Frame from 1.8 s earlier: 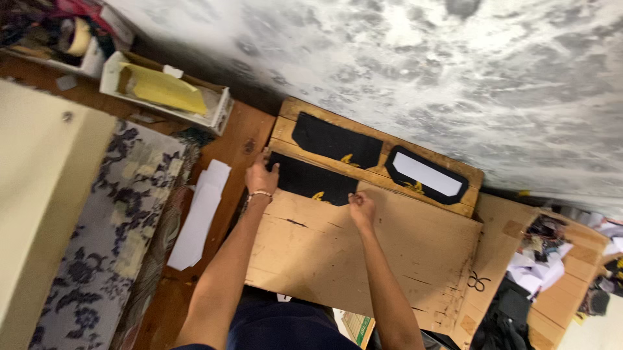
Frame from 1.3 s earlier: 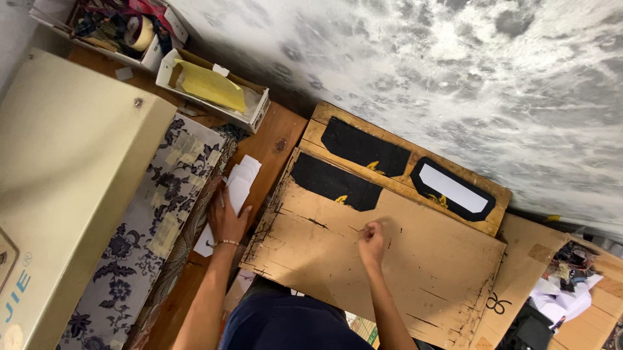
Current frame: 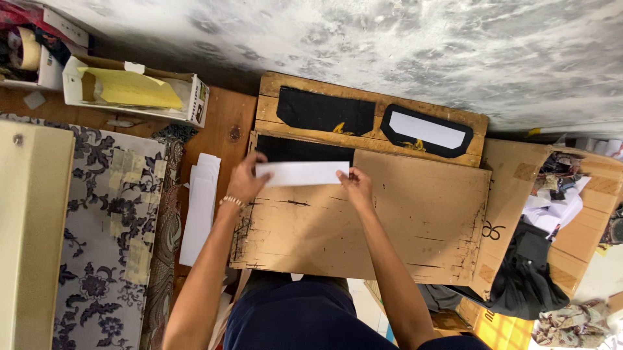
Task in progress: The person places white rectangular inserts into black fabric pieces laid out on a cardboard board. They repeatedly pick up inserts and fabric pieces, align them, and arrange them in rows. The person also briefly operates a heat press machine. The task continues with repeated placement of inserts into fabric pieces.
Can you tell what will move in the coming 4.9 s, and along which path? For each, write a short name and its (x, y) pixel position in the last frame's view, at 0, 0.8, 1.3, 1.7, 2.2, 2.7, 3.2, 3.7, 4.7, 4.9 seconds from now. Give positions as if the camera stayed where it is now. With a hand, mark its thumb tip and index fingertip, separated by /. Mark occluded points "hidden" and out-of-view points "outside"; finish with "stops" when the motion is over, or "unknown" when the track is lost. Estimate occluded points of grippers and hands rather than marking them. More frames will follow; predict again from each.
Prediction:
white insert strip: (303, 173) (302, 156) (305, 154) (296, 153) stops
black fabric piece with yellow mark: (325, 112) (325, 112) (325, 112) (325, 112) (325, 112) (327, 108) (329, 106) (328, 102) (343, 107) (379, 113)
left hand: (272, 174)/(266, 161) (262, 150)/(251, 146) (265, 149)/(255, 145) (265, 150)/(255, 146) (265, 146)/(257, 139) (275, 136)/(265, 127) (288, 127)/(274, 118) (304, 93)/(295, 79) (285, 90)/(279, 88) (361, 135)/(360, 96)
right hand: (339, 174)/(341, 176) (341, 163)/(343, 167) (345, 163)/(347, 169) (333, 145)/(338, 139) (292, 104)/(296, 95) (291, 111)/(294, 100) (303, 102)/(302, 100) (328, 110)/(327, 101) (351, 112)/(350, 104) (389, 128)/(389, 110)

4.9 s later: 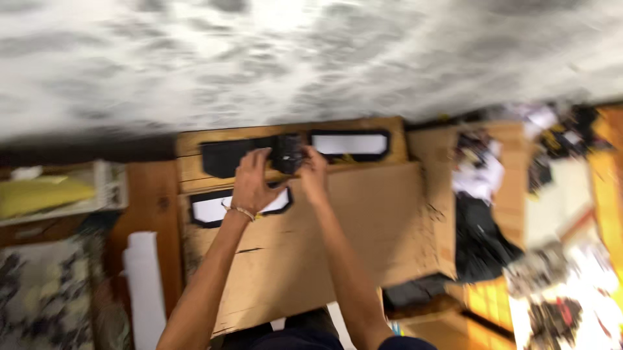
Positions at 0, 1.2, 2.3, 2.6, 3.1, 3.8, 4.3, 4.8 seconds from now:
black fabric piece with yellow mark: (286, 154) (242, 246) (223, 248) stops
white insert strip: hidden hidden (123, 310) (115, 315) (112, 330) (127, 343) (224, 285) (226, 250)
left hand: (277, 180)/(260, 146) (201, 256)/(192, 257) (149, 283)/(107, 292) (136, 301)/(92, 307) (133, 312)/(110, 322) (153, 325)/(130, 328) (213, 314)/(205, 320) (190, 257)/(176, 249)
right hand: (304, 162)/(297, 147) (282, 232)/(285, 227) (291, 216)/(296, 214) (297, 220)/(300, 217) (269, 234)/(271, 232) (222, 278)/(218, 270) (250, 256)/(254, 257) (276, 235)/(280, 238)

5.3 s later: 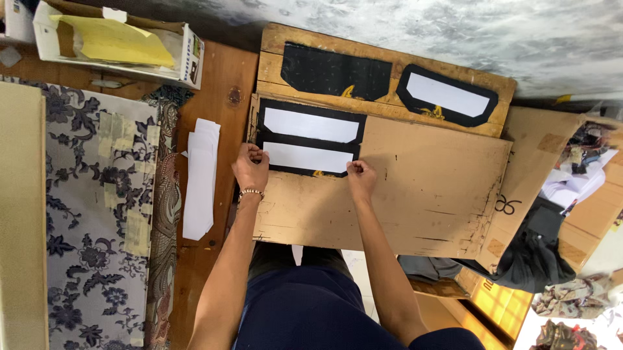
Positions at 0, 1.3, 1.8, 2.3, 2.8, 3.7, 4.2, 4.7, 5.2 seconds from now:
black fabric piece with yellow mark: (336, 73) (336, 73) (336, 75) (337, 74) (370, 83) (297, 192) (295, 191) stops
left hand: (266, 154)/(259, 152) (266, 158)/(255, 157) (250, 169)/(244, 170) (288, 141)/(279, 137) (360, 99)/(365, 73) (254, 187)/(245, 184) (250, 184)/(242, 186) (220, 187)/(197, 181) (198, 189)/(171, 180)
right hand: (348, 164)/(348, 169) (344, 149)/(355, 139) (297, 75)/(303, 67) (312, 72)/(311, 70) (370, 95)/(377, 67) (339, 192)/(342, 184) (339, 187)/(344, 181) (348, 189)/(354, 188) (353, 201)/(359, 196)

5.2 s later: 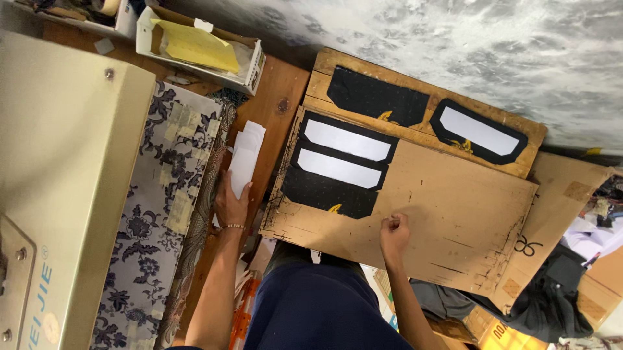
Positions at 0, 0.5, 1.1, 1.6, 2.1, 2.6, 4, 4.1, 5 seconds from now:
white insert strip: (238, 175) (306, 230) (331, 203) stops
black fabric piece with yellow mark: (378, 97) (378, 97) (378, 97) (378, 97) (378, 97) (378, 97) (409, 123) (422, 139) (323, 228)
left hand: (249, 183)/(229, 170) (312, 243)/(306, 225) (300, 192)/(294, 188) (298, 189)/(290, 190) (297, 190)/(290, 191) (300, 190)/(290, 191) (426, 118)/(417, 113) (433, 138)/(435, 129) (286, 213)/(279, 205)
right hand: (386, 220)/(392, 217) (326, 224)/(324, 218) (366, 214)/(367, 219) (368, 209)/(370, 213) (368, 210)/(371, 215) (378, 191)/(384, 194) (411, 141)/(414, 132) (428, 154)/(435, 139) (360, 238)/(368, 243)

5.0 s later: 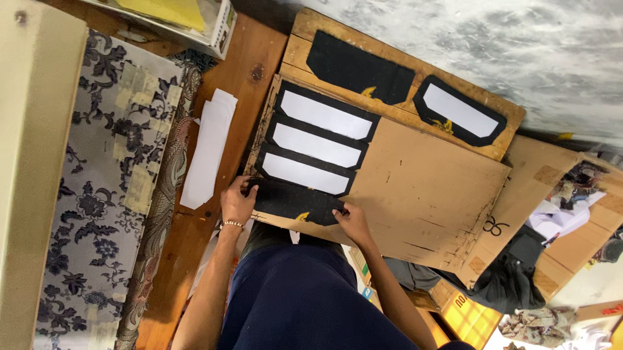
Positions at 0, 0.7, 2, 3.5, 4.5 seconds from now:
white insert strip: hidden hidden (203, 157) (295, 202) (296, 202)
left hand: (256, 187)/(248, 178) (257, 183)/(241, 172) (211, 172)/(197, 171) (257, 189)/(251, 186) (256, 190)/(250, 190)
right hand: (334, 211)/(342, 216) (338, 210)/(345, 215) (334, 202)/(338, 200) (330, 212)/(332, 219) (332, 214)/(335, 218)

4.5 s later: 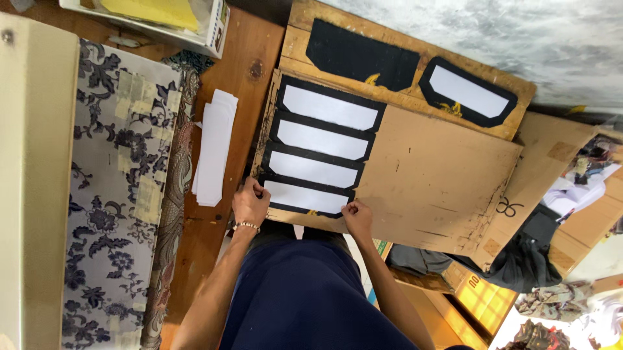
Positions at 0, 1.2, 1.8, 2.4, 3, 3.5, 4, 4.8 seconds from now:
black fabric piece with yellow mark: (362, 56) (358, 56) (376, 74) (413, 147) (410, 140) stops
white insert strip: hidden hidden hidden hidden hidden hidden (217, 141) (281, 167)
left hand: (265, 189)/(259, 190) (252, 176)/(246, 180) (393, 93)/(388, 54) (425, 130)/(418, 126) (395, 127)/(390, 118) (386, 127)/(379, 117) (233, 147)/(200, 129) (283, 184)/(280, 171)
right hand: (343, 207)/(346, 211) (323, 47)/(326, 45) (383, 77)/(387, 69) (456, 172)/(452, 166) (459, 153)/(467, 145) (463, 153)/(475, 146) (438, 181)/(451, 174) (350, 188)/(359, 174)

